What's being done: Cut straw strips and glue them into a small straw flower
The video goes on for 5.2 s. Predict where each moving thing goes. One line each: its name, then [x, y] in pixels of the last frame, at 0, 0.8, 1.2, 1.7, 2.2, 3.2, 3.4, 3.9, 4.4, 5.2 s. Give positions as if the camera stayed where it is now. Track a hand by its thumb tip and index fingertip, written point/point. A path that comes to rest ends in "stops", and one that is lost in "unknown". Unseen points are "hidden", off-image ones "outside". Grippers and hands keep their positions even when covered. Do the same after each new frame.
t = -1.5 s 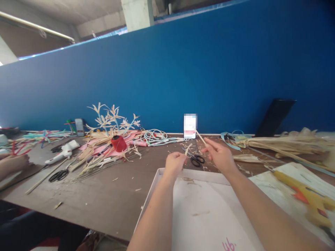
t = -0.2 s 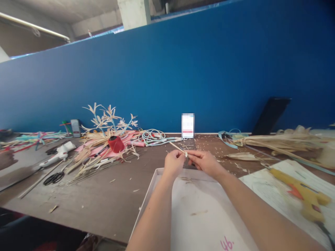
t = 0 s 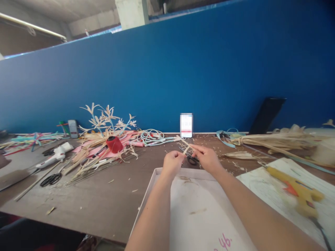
thin wooden stick: [187, 144] [190, 145] [198, 145] [198, 146] [196, 146] [186, 144] [187, 144] [180, 151] [187, 144] [199, 141]
curved straw strip: [186, 149] [187, 151] [195, 182] [200, 199] stops
pale straw strip: [186, 180] [186, 180] [188, 181] [190, 182] [188, 159] [188, 150] [188, 149] [187, 149] [188, 151] [186, 149]
left hand: [183, 156]/[185, 157] [183, 157]/[185, 160] [192, 177]/[189, 182] [181, 194]/[187, 196] [186, 164]/[187, 165] [187, 157]/[189, 159] [185, 156]/[188, 158] stops
right hand: [195, 150]/[191, 145] [195, 150]/[192, 146] [200, 147]/[197, 144] [200, 147]/[197, 146] [198, 147]/[193, 145] [192, 151]/[190, 148] [192, 150]/[190, 147] [188, 156]/[184, 153] [194, 149]/[191, 146] [200, 145]/[197, 140]

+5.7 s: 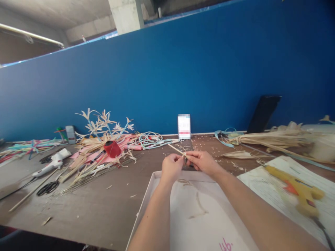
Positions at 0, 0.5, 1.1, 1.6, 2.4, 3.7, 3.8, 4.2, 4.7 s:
thin wooden stick: [179, 151] [180, 151] [198, 143] [196, 146] [195, 146] [177, 153] [177, 154] [190, 147] [175, 153]
pale straw strip: [184, 155] [183, 151] [189, 163] [188, 170] [187, 182] stops
pale straw strip: [197, 215] [197, 215] [197, 215] [198, 208] [186, 164] [183, 152] [183, 157] [182, 153] [180, 158]
left hand: [181, 159]/[184, 160] [181, 157]/[182, 158] [183, 168]/[184, 172] [197, 204]/[196, 205] [186, 164]/[185, 165] [182, 158]/[183, 159] stops
right hand: [187, 156]/[183, 153] [188, 155]/[184, 149] [199, 147]/[197, 142] [198, 148]/[196, 145] [196, 148]/[192, 146] [186, 159]/[181, 154] [186, 159]/[181, 155] [193, 150]/[190, 144] [185, 159]/[180, 154]

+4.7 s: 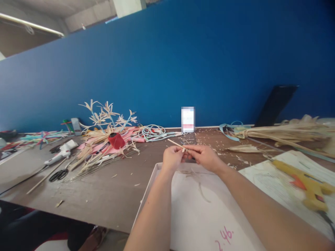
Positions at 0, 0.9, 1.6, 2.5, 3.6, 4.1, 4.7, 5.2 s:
thin wooden stick: [179, 145] [199, 140] [198, 139] [180, 147] [190, 139] [197, 142] [200, 141] [199, 141]
pale straw strip: [184, 150] [189, 173] hidden hidden hidden hidden hidden hidden
pale straw strip: hidden [188, 176] [195, 160] [187, 150] [188, 147] [188, 151] [191, 150] [189, 146]
left hand: [185, 149]/[186, 151] [187, 172]/[186, 174] [190, 165]/[189, 166] [187, 152]/[186, 153] [188, 154]/[187, 155] [190, 154]/[189, 156] [186, 149]/[191, 151] [192, 151]/[190, 152]
right hand: [189, 151]/[183, 146] [202, 142]/[198, 138] [201, 142]/[197, 140] [190, 152]/[183, 148] [196, 145]/[192, 141] [192, 147]/[189, 143] stops

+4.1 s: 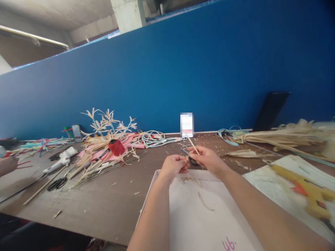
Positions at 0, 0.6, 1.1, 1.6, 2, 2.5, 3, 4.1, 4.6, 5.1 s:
thin wooden stick: [195, 149] [198, 147] [198, 148] [197, 147] [198, 146] [197, 150] [197, 149] [204, 148] hidden hidden
black-handled scissors: [193, 160] [193, 160] [193, 160] [193, 160] [193, 160] [193, 160] [193, 160] [195, 150] [202, 139] [199, 144]
pale straw strip: [187, 158] [190, 156] [188, 152] [190, 152] [191, 155] [189, 155] [189, 159] [185, 151] stops
left hand: [189, 160]/[188, 162] [185, 155]/[190, 158] [190, 158]/[189, 158] [193, 160]/[189, 161] [195, 161]/[191, 164] [191, 157]/[189, 160] [190, 158]/[188, 159] [187, 155]/[186, 154] [187, 153]/[186, 154] [183, 152]/[186, 150]
right hand: [191, 153]/[188, 149] [193, 152]/[190, 150] [192, 152]/[189, 149] [192, 153]/[191, 152] [191, 152]/[192, 152] [190, 154]/[190, 155] [190, 154]/[189, 154] [196, 152]/[196, 148] [205, 142]/[203, 142] [200, 148]/[195, 141]

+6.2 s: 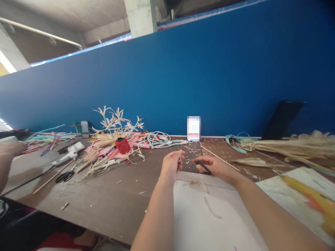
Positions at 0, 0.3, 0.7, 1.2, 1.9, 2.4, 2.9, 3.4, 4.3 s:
pale straw strip: [181, 152] [181, 152] [181, 152] [180, 152] [180, 152] [181, 152] [182, 153] [189, 157] [194, 158]
left hand: [183, 151]/[185, 152] [182, 150]/[184, 153] [181, 151]/[183, 154] [181, 151]/[183, 154] [180, 152]/[183, 154] [181, 152]/[184, 153] [183, 153]/[184, 151] [189, 157]/[188, 155] [192, 157]/[190, 156]
right hand: [197, 165]/[192, 160] [197, 167]/[192, 162] [196, 168]/[191, 162] [196, 169]/[191, 163] [195, 169]/[191, 163] [195, 168]/[190, 162] [199, 161]/[200, 155] [206, 166]/[211, 165] [198, 159]/[198, 162]

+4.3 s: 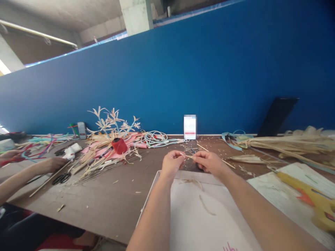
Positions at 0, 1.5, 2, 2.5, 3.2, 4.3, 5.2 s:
black-handled scissors: hidden [199, 160] [194, 154] [192, 155] [192, 163] [189, 163] [195, 156]
pale straw strip: [189, 156] [184, 156] [184, 154] [182, 153] [178, 149] [177, 151] [180, 151]
left hand: [187, 156]/[185, 155] [186, 154]/[184, 154] [186, 153]/[185, 153] [184, 151]/[183, 151] [176, 148]/[176, 149] [175, 148]/[175, 149] [179, 149]/[179, 151]
right hand: [193, 157]/[193, 160] [203, 165]/[202, 163] [199, 156]/[195, 155] [192, 160]/[187, 153] [186, 164]/[183, 159] [183, 167]/[182, 159] [189, 155]/[189, 149]

